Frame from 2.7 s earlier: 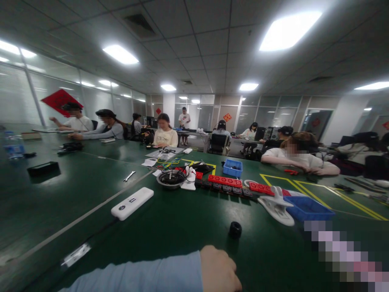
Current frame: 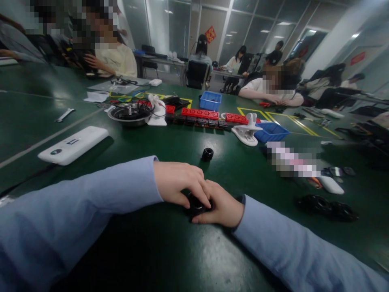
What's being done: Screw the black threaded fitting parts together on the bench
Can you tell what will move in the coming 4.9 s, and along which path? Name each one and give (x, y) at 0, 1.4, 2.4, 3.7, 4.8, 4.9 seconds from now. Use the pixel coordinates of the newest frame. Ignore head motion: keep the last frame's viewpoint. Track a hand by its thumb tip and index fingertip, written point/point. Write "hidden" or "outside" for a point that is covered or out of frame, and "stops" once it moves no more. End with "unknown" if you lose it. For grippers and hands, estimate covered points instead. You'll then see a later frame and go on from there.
left hand: (191, 206)/(211, 214) (207, 214)/(193, 195) (187, 218)/(214, 210) (197, 221)/(203, 199) (198, 221)/(201, 192) (198, 216)/(208, 187)

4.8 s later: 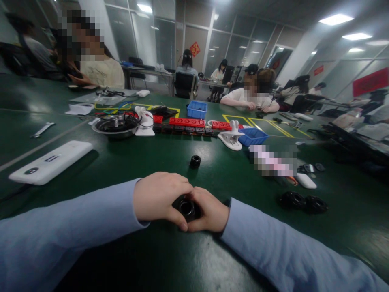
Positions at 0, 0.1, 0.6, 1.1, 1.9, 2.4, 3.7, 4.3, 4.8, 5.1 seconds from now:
left hand: (185, 228)/(188, 199) (185, 224)/(195, 193) (178, 222)/(198, 213) (180, 225)/(196, 207) (187, 227)/(188, 206) (186, 226)/(188, 203) (187, 223)/(194, 199) stops
right hand: (179, 234)/(177, 202) (179, 232)/(178, 203) (180, 231)/(175, 201) (181, 231)/(174, 201) (180, 233)/(177, 205) (181, 231)/(176, 204) (182, 229)/(177, 204) (189, 228)/(179, 201) (184, 228)/(178, 206) (185, 228)/(178, 207)

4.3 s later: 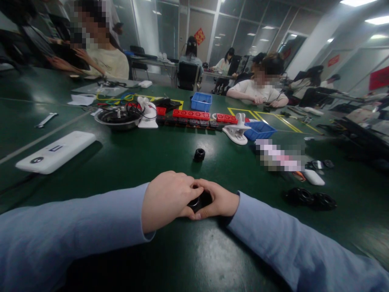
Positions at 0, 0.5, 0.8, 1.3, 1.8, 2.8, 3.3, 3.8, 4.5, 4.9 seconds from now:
left hand: (193, 215)/(197, 193) (193, 216)/(198, 191) (192, 215)/(197, 191) (190, 214)/(197, 196) (191, 217)/(195, 197) (191, 221)/(201, 194) (179, 207)/(202, 200) (181, 212)/(199, 197) (200, 212)/(186, 193) (204, 210)/(185, 193)
right hand: (194, 220)/(184, 194) (189, 220)/(183, 199) (191, 220)/(183, 199) (204, 203)/(184, 175) (192, 225)/(186, 197) (185, 223)/(184, 196) (185, 222)/(183, 196) (185, 222)/(185, 198) stops

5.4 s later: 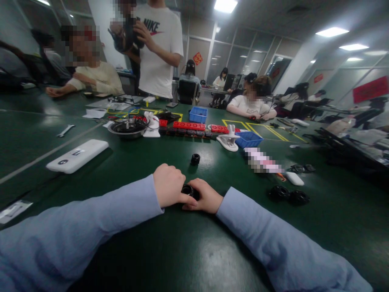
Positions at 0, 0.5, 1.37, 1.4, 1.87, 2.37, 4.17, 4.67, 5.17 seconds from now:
left hand: (196, 201)/(176, 187) (179, 199)/(196, 190) (182, 203)/(193, 187) (183, 203)/(192, 187) (186, 204)/(190, 187) (191, 203)/(185, 188) stops

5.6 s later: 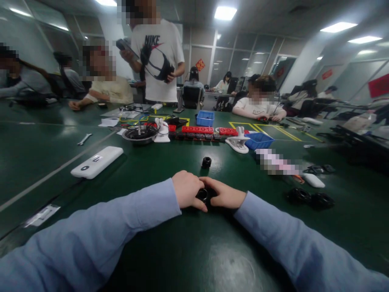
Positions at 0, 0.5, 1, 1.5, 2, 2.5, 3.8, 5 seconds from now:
left hand: (207, 211)/(197, 192) (207, 214)/(199, 190) (196, 208)/(210, 193) (196, 206)/(211, 195) (206, 208)/(204, 191) (212, 205)/(197, 190) (197, 204)/(212, 198) (202, 207)/(205, 191)
right hand: (209, 203)/(194, 182) (198, 215)/(190, 192) (203, 216)/(194, 196) stops

